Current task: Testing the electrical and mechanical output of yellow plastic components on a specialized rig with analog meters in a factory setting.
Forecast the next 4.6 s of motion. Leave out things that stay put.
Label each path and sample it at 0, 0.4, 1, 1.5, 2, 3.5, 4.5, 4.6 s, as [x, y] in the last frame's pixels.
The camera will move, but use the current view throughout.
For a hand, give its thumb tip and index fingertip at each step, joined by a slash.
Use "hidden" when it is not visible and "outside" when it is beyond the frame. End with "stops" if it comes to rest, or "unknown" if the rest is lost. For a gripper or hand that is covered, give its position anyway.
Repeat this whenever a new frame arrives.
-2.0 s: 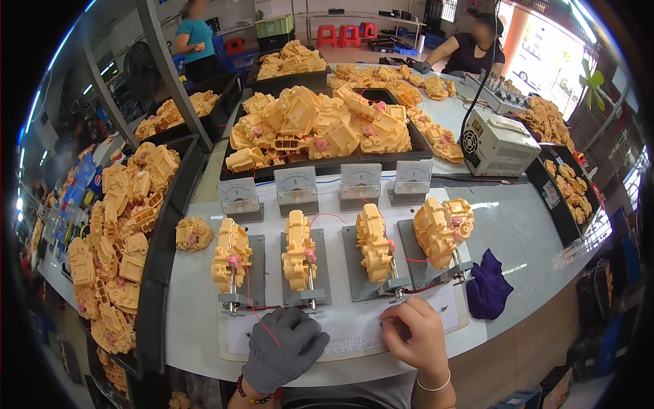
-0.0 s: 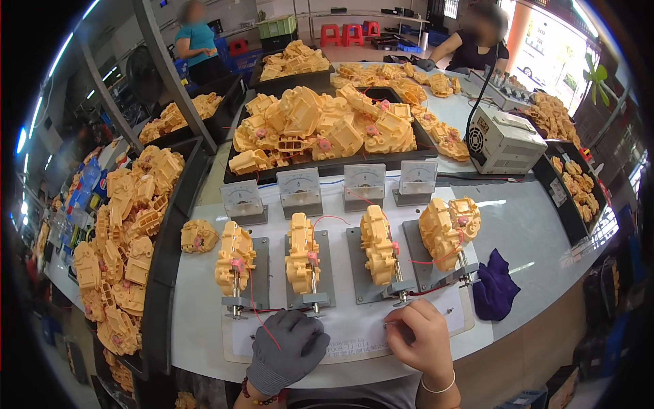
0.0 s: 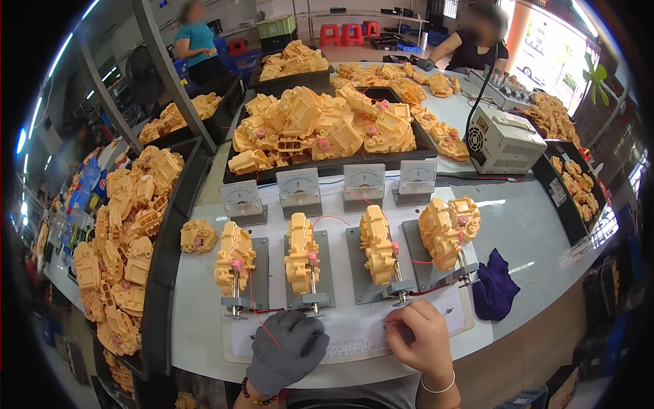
left hand: [322, 338]/[317, 331] [317, 339]/[316, 332] [309, 339]/[312, 334] [310, 339]/[310, 334] [314, 339]/[313, 332] [316, 340]/[311, 336] [324, 338]/[317, 334] [324, 338]/[317, 334]

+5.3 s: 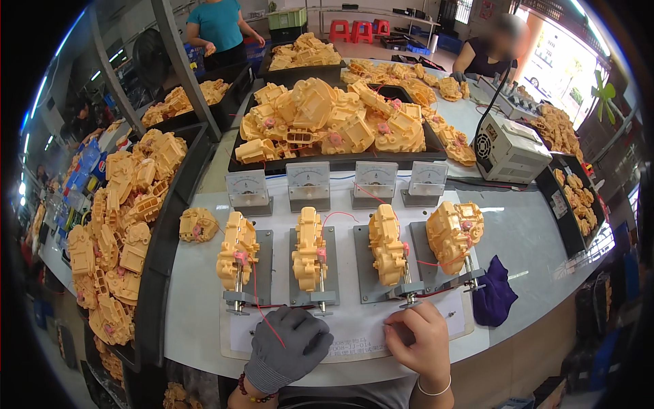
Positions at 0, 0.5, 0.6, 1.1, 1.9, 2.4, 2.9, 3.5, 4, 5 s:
left hand: [327, 337]/[319, 333] [320, 338]/[317, 332] [320, 337]/[317, 331] [317, 337]/[319, 330] [319, 337]/[313, 335] [323, 336]/[315, 332] [325, 339]/[318, 334] [326, 338]/[316, 335] [319, 352]/[311, 355] [249, 325]/[239, 345]
right hand: [390, 327]/[394, 324] [391, 330]/[393, 324] [393, 330]/[393, 325] [394, 331]/[395, 325] [389, 329]/[395, 326] [389, 328]/[393, 326] [389, 328]/[392, 326] [389, 328]/[394, 326] [413, 333]/[413, 326] [449, 324]/[459, 323]

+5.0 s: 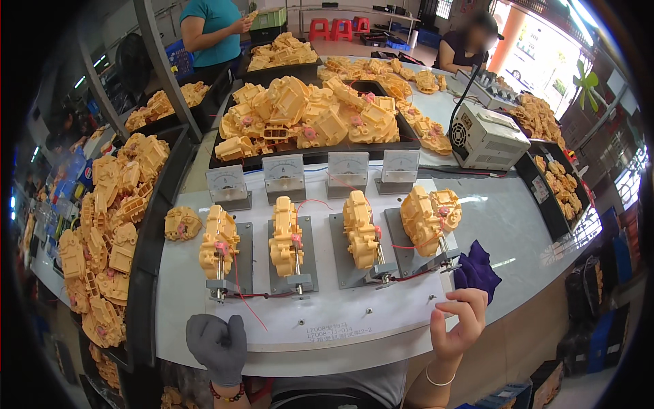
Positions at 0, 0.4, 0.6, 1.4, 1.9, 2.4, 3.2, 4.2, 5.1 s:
left hand: [235, 318]/[225, 338] [238, 314]/[227, 328] [275, 325]/[260, 335] [308, 331]/[302, 325] [307, 330]/[301, 324] [308, 329]/[301, 325] [310, 330]/[301, 325] [306, 330]/[295, 327] [306, 330]/[296, 326]
right hand: [431, 308]/[440, 305] [373, 322]/[383, 319] [371, 318]/[378, 312] stops

